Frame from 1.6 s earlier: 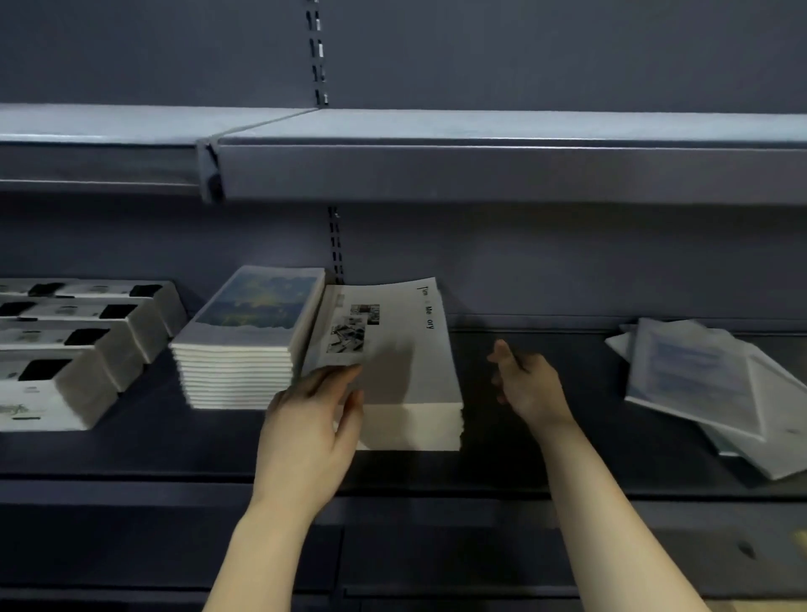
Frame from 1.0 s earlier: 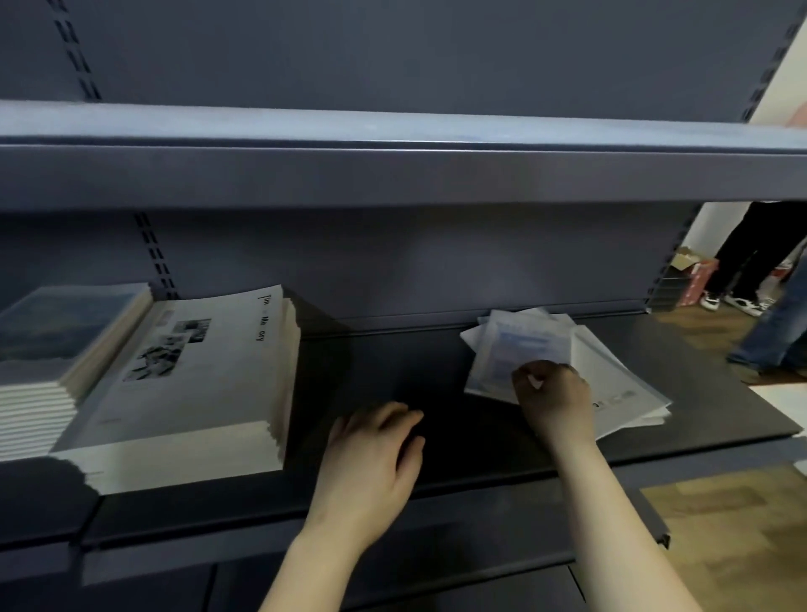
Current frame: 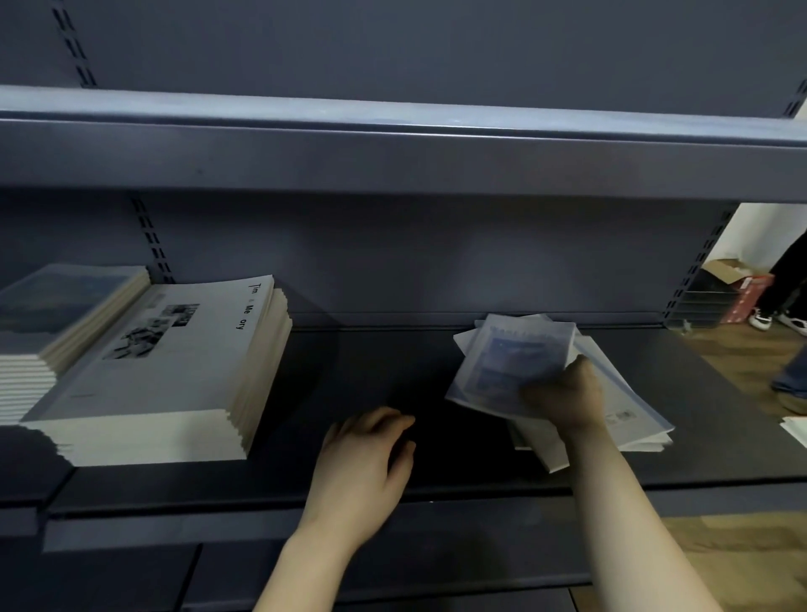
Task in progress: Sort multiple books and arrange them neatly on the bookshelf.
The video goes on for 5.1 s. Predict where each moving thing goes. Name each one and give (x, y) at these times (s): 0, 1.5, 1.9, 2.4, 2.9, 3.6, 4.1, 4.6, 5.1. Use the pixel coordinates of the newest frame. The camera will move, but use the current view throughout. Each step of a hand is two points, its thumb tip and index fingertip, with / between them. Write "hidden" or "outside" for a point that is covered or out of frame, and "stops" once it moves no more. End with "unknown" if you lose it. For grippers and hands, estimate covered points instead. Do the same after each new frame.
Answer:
small blue 'Want to do' notebook: (514, 366) (206, 309) (88, 318) (52, 313) (58, 306) (65, 299) stops
left hand: (411, 438)/(417, 408) (15, 412)/(44, 391) outside outside outside outside (112, 382)/(144, 363) (368, 433)/(388, 418) (455, 450)/(465, 433)
right hand: (531, 389)/(561, 378) (233, 293)/(226, 296) (104, 292)/(98, 304) (47, 306)/(72, 313) (73, 307)/(84, 311) (94, 300)/(105, 313) (264, 320)/(261, 323) (494, 406)/(493, 407) (581, 438)/(618, 437)

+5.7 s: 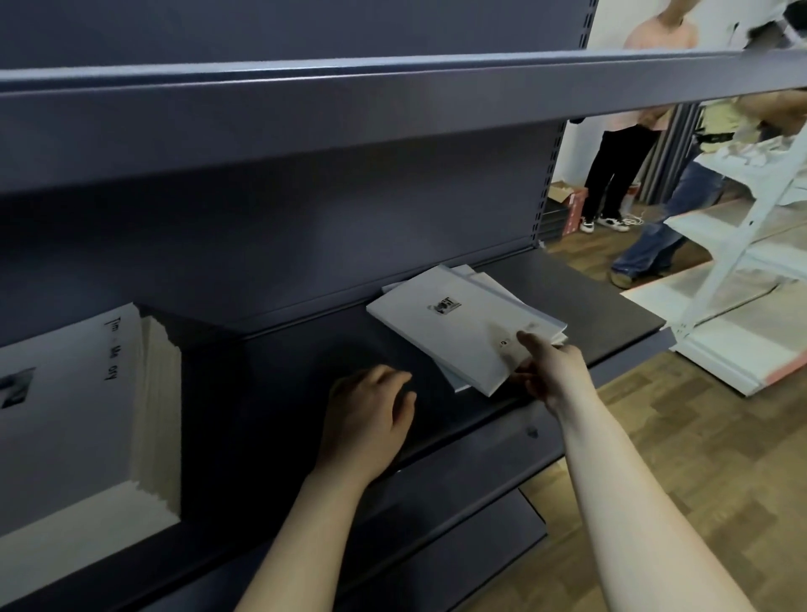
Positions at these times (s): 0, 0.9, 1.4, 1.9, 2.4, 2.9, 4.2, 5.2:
large white 'Time Memory' notebook with two small photos: (464, 323) (425, 296) (335, 309) (304, 333) (214, 331) (73, 403) (13, 432) (11, 437)
left hand: (410, 389)/(410, 374) (424, 345)/(405, 322) (316, 322)/(333, 314) (233, 357)/(256, 350) (224, 484)/(233, 443) (33, 610)/(69, 579) outside/(29, 595) (411, 397)/(410, 382)
right hand: (519, 337)/(521, 346) (467, 307)/(473, 305) (344, 391)/(361, 360) (333, 358)/(332, 347) (253, 327)/(252, 313) (113, 377)/(111, 366) (94, 385)/(136, 389) (483, 336)/(483, 339)

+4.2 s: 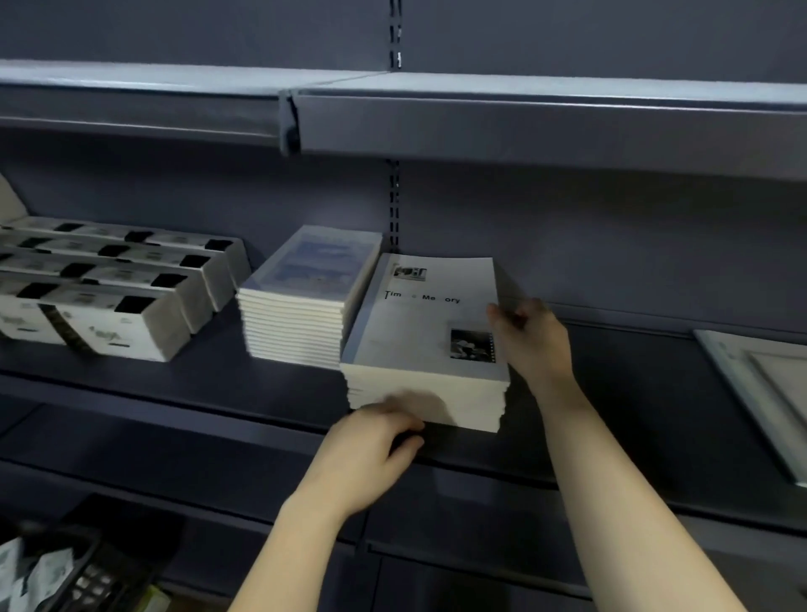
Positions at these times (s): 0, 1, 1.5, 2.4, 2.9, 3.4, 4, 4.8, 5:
small blue 'fine Day' notebook: (784, 385) (784, 385) (784, 385) (732, 364) (659, 318) (550, 287) (444, 272) (350, 266) (340, 266)
left hand: (422, 434)/(430, 419) (759, 459)/(749, 443) (786, 456)/(775, 444) (803, 428)/(789, 360) (726, 365)/(699, 359) (601, 338)/(564, 314) (364, 346)/(362, 327) (276, 361)/(279, 338) (278, 357)/(280, 328)
right hand: (491, 308)/(505, 323) outside outside outside (686, 365)/(650, 378) (620, 302)/(621, 297) (479, 269)/(484, 268) (375, 268)/(371, 273) (369, 276)/(369, 277)

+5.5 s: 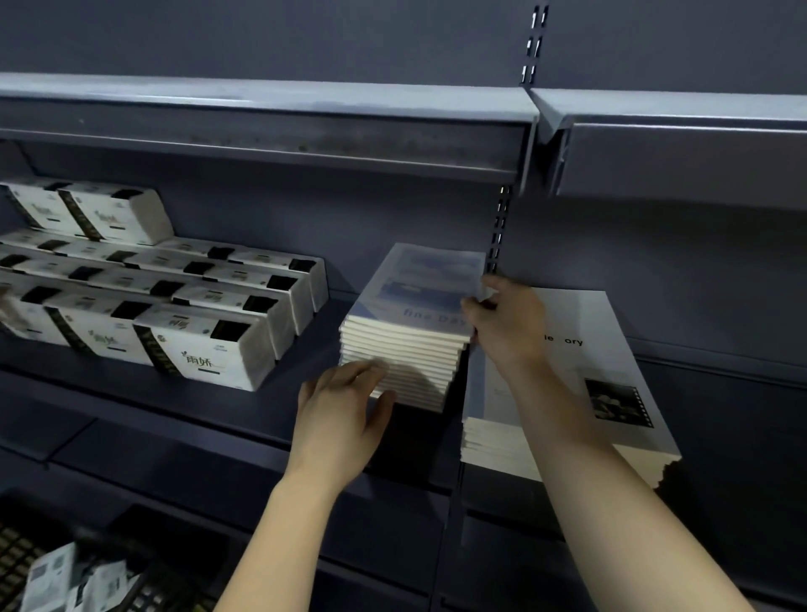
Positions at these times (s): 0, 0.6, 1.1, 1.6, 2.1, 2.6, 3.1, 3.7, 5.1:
large white 'Time Memory' notebook with landscape photo: outside outside outside outside outside outside outside (757, 397) (556, 356)
left hand: (388, 395)/(386, 366) (436, 385)/(433, 383) (717, 428)/(688, 404) outside outside outside outside (757, 483)/(740, 450) (456, 414)/(463, 383)
right hand: (468, 294)/(481, 273) (515, 290)/(508, 293) (775, 393)/(756, 386) outside outside outside outside outside (639, 389)/(635, 373)

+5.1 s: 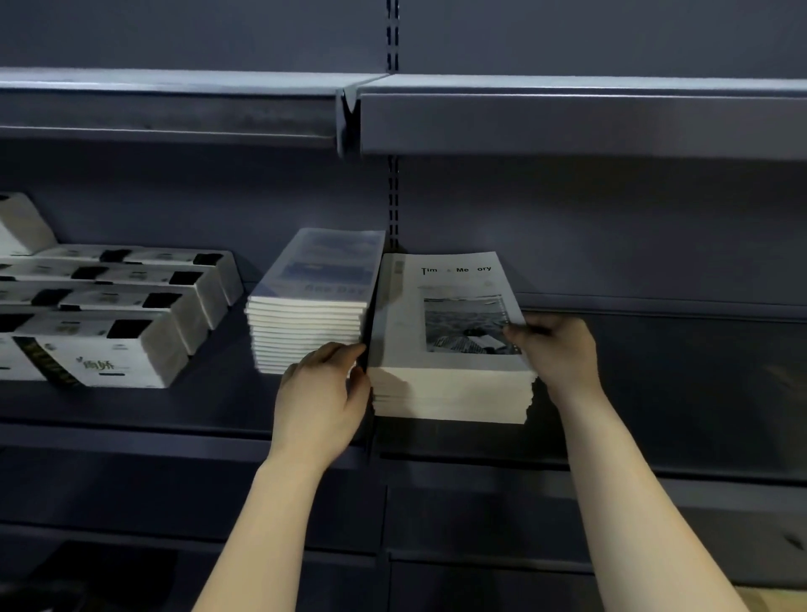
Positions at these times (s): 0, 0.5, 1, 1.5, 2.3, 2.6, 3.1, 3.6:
left hand: (357, 369)/(363, 342) (391, 325)/(396, 329) (393, 327)/(409, 332) (386, 320)/(404, 327) (380, 313)/(399, 328) (335, 349)/(342, 370) (235, 261)/(255, 284) (261, 274)/(275, 286)
right hand: (510, 327)/(508, 314) (506, 325)/(488, 324) (508, 322)/(490, 313) (516, 319)/(489, 317) (514, 316)/(492, 323) (511, 281)/(497, 269) (350, 317)/(361, 276) (340, 314)/(348, 277)

